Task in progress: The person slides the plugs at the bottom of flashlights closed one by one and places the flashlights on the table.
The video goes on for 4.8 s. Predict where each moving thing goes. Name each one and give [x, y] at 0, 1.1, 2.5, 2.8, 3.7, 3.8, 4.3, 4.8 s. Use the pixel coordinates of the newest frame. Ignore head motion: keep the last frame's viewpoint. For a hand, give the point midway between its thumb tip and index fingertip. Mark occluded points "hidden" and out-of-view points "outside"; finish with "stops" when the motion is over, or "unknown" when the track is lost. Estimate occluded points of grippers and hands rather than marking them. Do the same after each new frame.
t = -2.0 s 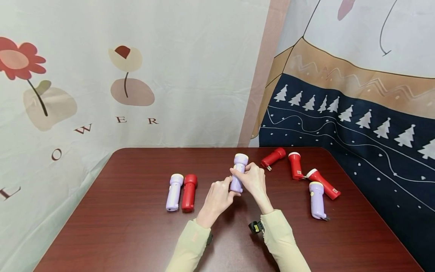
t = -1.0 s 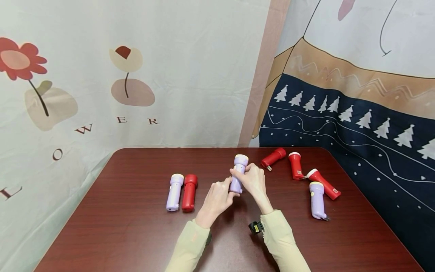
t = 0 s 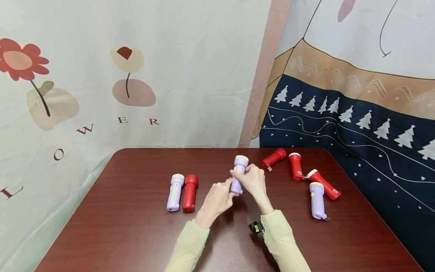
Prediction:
lavender flashlight: [239, 175] [238, 176] [238, 182] [236, 183] [204, 194] stops
left hand: [229, 188] [226, 189] [206, 182] [187, 187] stops
right hand: [233, 174] [232, 174] [232, 180] [229, 182] [195, 192] stops

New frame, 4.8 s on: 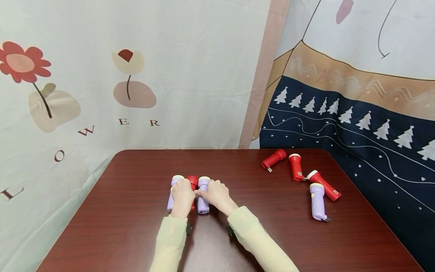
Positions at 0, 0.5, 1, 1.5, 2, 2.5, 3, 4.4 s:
lavender flashlight: [317, 202] [317, 202] [317, 202] [317, 201] [317, 201] [316, 201] [313, 201] [257, 181]
left hand: [185, 190] [187, 191] [187, 192] [187, 192] [187, 191] [187, 192] [187, 192] [222, 183]
right hand: [196, 193] [216, 185] [293, 183] [311, 201] [311, 201] [311, 203] [306, 203] [250, 181]

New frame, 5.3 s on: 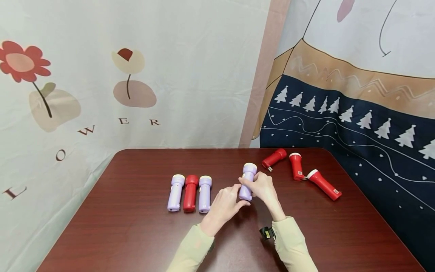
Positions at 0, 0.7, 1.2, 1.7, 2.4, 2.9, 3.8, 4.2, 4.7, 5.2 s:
left hand: [240, 196] [239, 197] [237, 197] [237, 197] [237, 196] [236, 196] [234, 196] [233, 196] [233, 196] [217, 190]

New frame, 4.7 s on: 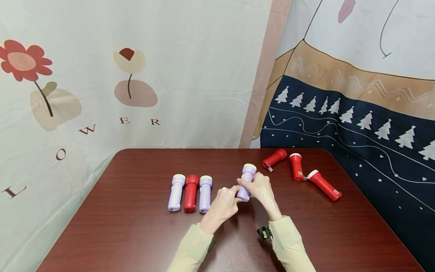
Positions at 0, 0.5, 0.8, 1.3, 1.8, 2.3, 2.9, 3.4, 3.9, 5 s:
lavender flashlight: [246, 183] [243, 187] [238, 189] [221, 194] stops
left hand: [233, 196] [218, 189] [201, 191] stops
right hand: [239, 182] [236, 186] [230, 189] [212, 194] [211, 193] [211, 193] [216, 192] [270, 173] [317, 178] [317, 186]

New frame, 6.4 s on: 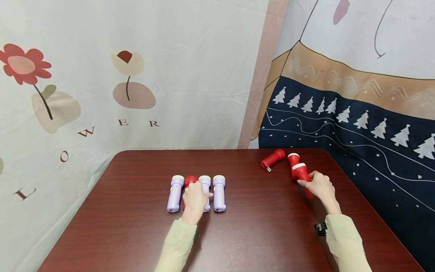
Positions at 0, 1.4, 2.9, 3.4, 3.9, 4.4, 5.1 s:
red flashlight with white rim: [305, 181] [259, 178] [249, 180] [247, 180] stops
left hand: [200, 194] [234, 190] [242, 195] [241, 195] [239, 196] stops
right hand: [300, 180] [253, 176] [241, 179] stops

